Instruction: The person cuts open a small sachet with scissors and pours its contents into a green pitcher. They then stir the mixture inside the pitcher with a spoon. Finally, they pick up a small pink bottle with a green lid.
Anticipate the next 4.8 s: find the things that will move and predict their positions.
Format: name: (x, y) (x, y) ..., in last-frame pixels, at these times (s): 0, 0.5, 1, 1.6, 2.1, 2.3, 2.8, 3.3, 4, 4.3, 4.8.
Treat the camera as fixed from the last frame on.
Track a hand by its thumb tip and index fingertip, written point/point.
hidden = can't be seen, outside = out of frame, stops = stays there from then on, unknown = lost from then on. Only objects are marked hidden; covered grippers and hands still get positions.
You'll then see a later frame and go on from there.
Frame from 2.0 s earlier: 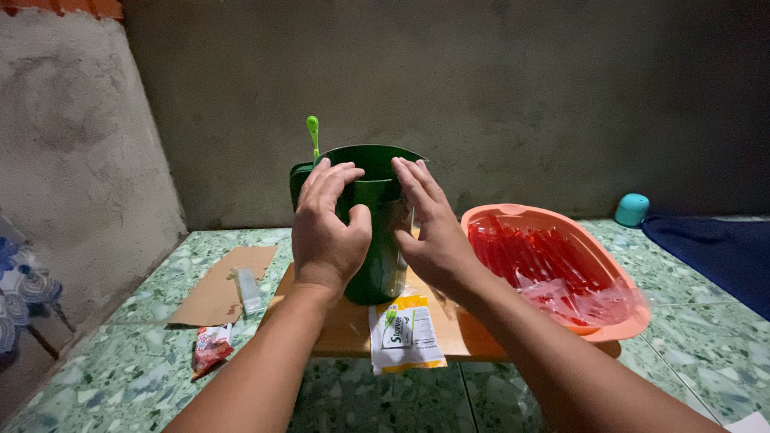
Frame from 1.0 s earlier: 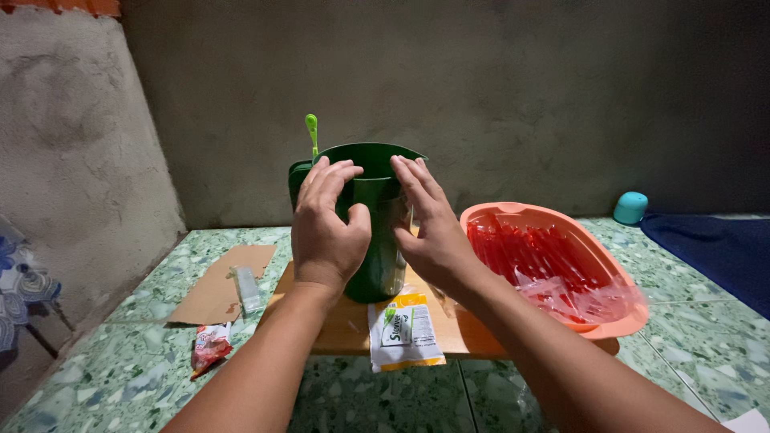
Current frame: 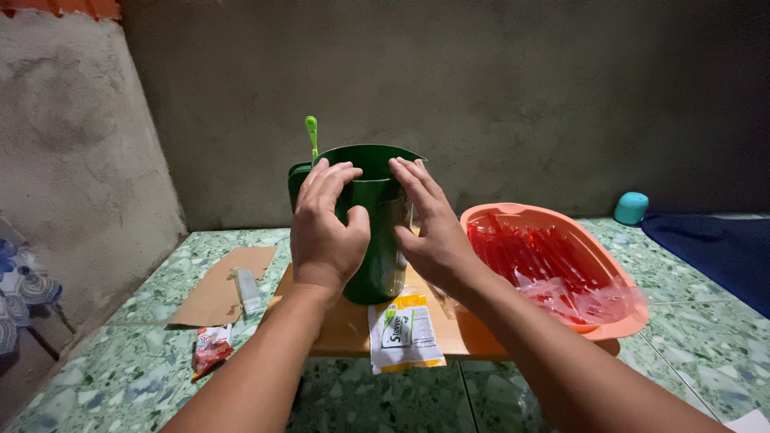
white and yellow sachet: (405, 334) (405, 334) (405, 334) (405, 334) (400, 340) (402, 324) (429, 267) (435, 257) (456, 266) (440, 246) (452, 240)
left hand: (348, 208)/(355, 173) (348, 208)/(355, 173) (348, 208)/(354, 173) (370, 181)/(356, 176) (368, 174)/(355, 181) (370, 179)/(356, 184) (411, 209)/(404, 221) (384, 204)/(363, 194) (425, 239)/(427, 225) (425, 228)/(411, 232) (404, 170)/(413, 172)
right hand: (400, 227)/(391, 162) (397, 224)/(386, 164) (399, 221)/(385, 168) (385, 293)/(413, 279) (397, 337)/(434, 321) (400, 309)/(408, 299) (448, 217)/(427, 233) (450, 212)/(429, 228) (449, 210)/(431, 224) (442, 219)/(445, 198) (434, 229)/(427, 228)

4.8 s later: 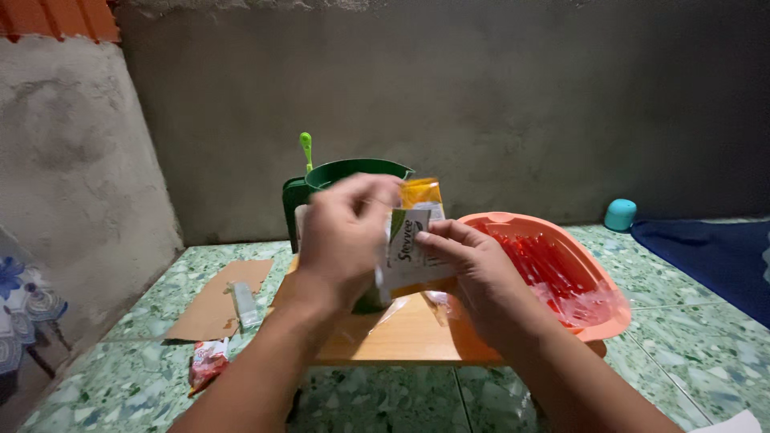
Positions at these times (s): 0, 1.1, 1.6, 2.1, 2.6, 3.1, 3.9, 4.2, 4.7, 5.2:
white and yellow sachet: (411, 241) (420, 227) (422, 228) (425, 228) (429, 225) (424, 227) (413, 239) (409, 239) (426, 226) (399, 231)
light blue scissors: hidden (272, 298) (328, 255) (352, 244) (369, 239) (371, 240) (376, 250) (375, 249) (323, 232) (357, 176)
left hand: (391, 180)/(401, 182) (269, 285)/(279, 301) (332, 275)/(331, 303) (335, 273)/(314, 279) (350, 264)/(324, 271) (357, 267)/(323, 273) (361, 271)/(333, 279) (363, 273)/(342, 279) (322, 263)/(299, 278) (365, 199)/(365, 214)
right hand: (422, 235)/(416, 235) (430, 221)/(430, 232) (437, 215)/(432, 223) (437, 214)/(424, 213) (437, 214)/(421, 206) (431, 225)/(414, 213) (416, 221)/(413, 226) (414, 220)/(410, 227) (436, 202)/(430, 205) (409, 208)/(403, 211)

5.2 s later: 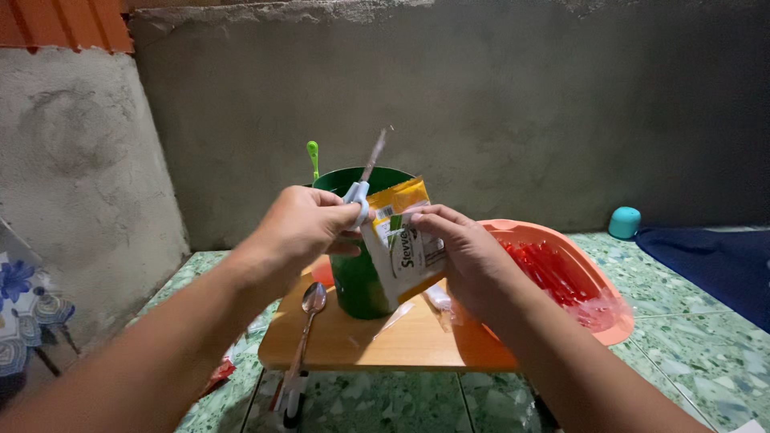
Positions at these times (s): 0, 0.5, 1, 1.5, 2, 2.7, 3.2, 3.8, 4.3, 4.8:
white and yellow sachet: (403, 242) (385, 241) (406, 224) (429, 223) (422, 224) (415, 230) (412, 234) (415, 243) (429, 260) (432, 249)
light blue scissors: (362, 186) (352, 180) (368, 162) (342, 227) (352, 232) (359, 233) (367, 230) (382, 232) (404, 237) (384, 269)
yellow sachet top strip: hidden hidden hidden hidden hidden hidden hidden hidden (438, 230) (452, 261)
small green and white packet strip: hidden (454, 258) (412, 281) (435, 282) (441, 280) (437, 284) (437, 289) (438, 293) (451, 299) hidden
left hand: (369, 208)/(369, 222) (357, 204)/(358, 216) (374, 186)/(377, 199) (340, 241)/(334, 262) (348, 254)/(332, 270) (354, 261)/(336, 276) (362, 255)/(340, 269) (384, 243)/(378, 256) (405, 248)/(400, 260) (399, 285)/(370, 308)
right hand: (413, 216)/(407, 220) (457, 240)/(454, 245) (432, 236)/(414, 236) (459, 238)/(439, 244) (457, 237)/(436, 247) (449, 238)/(438, 242) (447, 242)/(433, 246) (438, 248)/(429, 249) (451, 262)/(436, 270) (461, 258)/(441, 263)

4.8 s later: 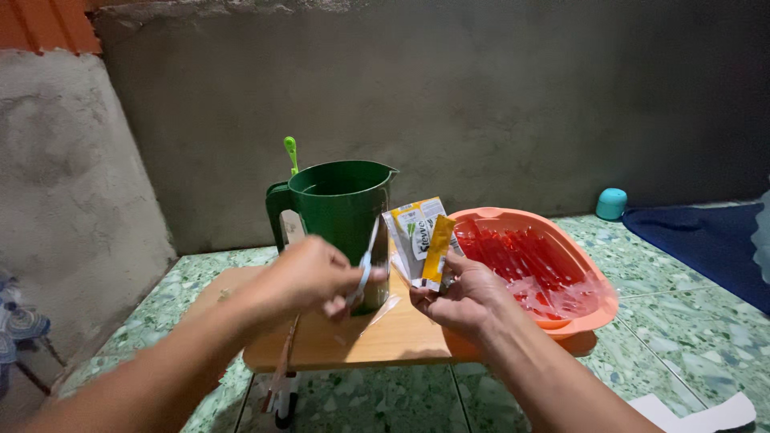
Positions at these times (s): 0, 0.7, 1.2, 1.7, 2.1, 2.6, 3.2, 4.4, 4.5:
white and yellow sachet: (417, 241) (422, 231) (431, 205) (425, 211) (461, 205) (435, 168) (347, 153) (334, 181) (334, 180)
light blue scissors: (366, 262) (408, 335) (397, 332) stops
yellow sachet top strip: (437, 251) (439, 243) (447, 215) (441, 223) (408, 249) (420, 315) stops
small green and white packet strip: hidden hidden hidden hidden (475, 252) hidden hidden (421, 308) (421, 308)
left hand: (382, 277)/(355, 302) (403, 329)/(395, 328) (440, 219)/(421, 212) (450, 248)/(420, 230) (421, 277)/(390, 263) (411, 204)/(414, 213) (322, 163)/(329, 162) (332, 162)/(326, 167) (337, 161)/(332, 166)
right hand: (446, 248)/(426, 254) (448, 240)/(431, 238) (452, 227)/(429, 226) (453, 223)/(431, 221) (485, 212)/(471, 217) (459, 181)/(443, 184) (410, 181)/(392, 184) (350, 180)/(342, 161) (345, 187)/(342, 167)

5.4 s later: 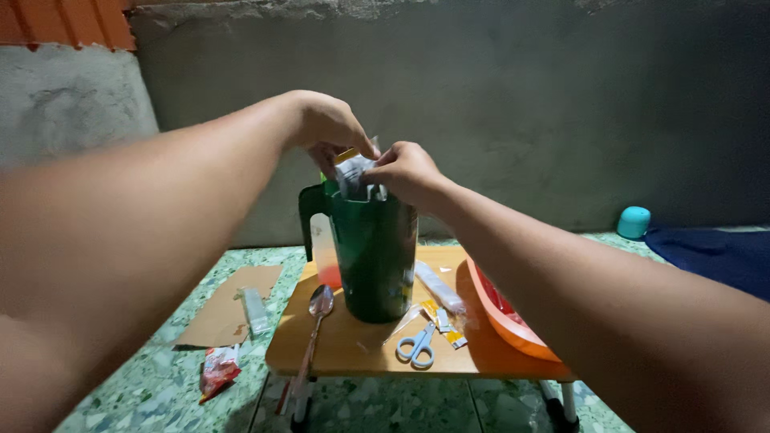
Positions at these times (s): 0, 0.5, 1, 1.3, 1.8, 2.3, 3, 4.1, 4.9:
white and yellow sachet: (357, 174) (367, 172) (367, 171) (370, 168) (374, 164) (370, 167) (381, 166) (373, 181) (376, 182)
left hand: (373, 158)/(355, 163) (368, 171)/(367, 176) (354, 180)/(354, 183) (361, 182)/(360, 182) (362, 177)/(361, 173) (357, 184)/(357, 165) (357, 178)/(358, 173) (368, 194)/(366, 185) (375, 187)/(363, 178)
right hand: (365, 179)/(380, 170) (363, 179)/(381, 173) (366, 176)/(388, 166) (370, 176)/(394, 163) (374, 167)/(397, 160) (368, 179)/(393, 169) (403, 165)/(402, 154) (416, 176)/(419, 165) (414, 176)/(413, 166)

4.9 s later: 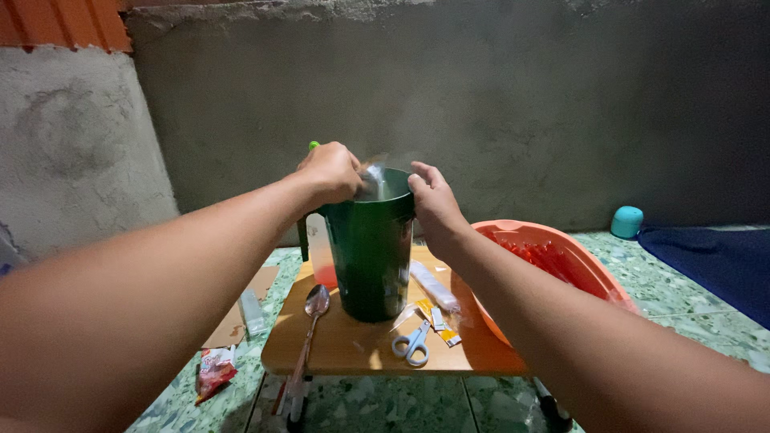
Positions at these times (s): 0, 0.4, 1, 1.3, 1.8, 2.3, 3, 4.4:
white and yellow sachet: (373, 180) (378, 180) (380, 179) (376, 186) (372, 175) (364, 162) (363, 148) (373, 142)
yellow sachet top strip: (442, 327) (442, 327) (442, 327) (442, 327) (436, 331) (420, 308) hidden (398, 147)
left hand: (372, 186)/(360, 177) (367, 185)/(362, 176) (361, 180)/(362, 172) (369, 185)/(354, 178) (361, 174)/(352, 177) (354, 163)/(345, 159) (354, 127)/(361, 146) (372, 158)/(360, 134)
right hand: (411, 174)/(410, 165) (410, 175)/(408, 167) (411, 177)/(408, 171) (418, 178)/(415, 177) (423, 312)/(438, 309) (425, 311)/(437, 313) (430, 307)/(434, 312) (410, 144)/(409, 144)

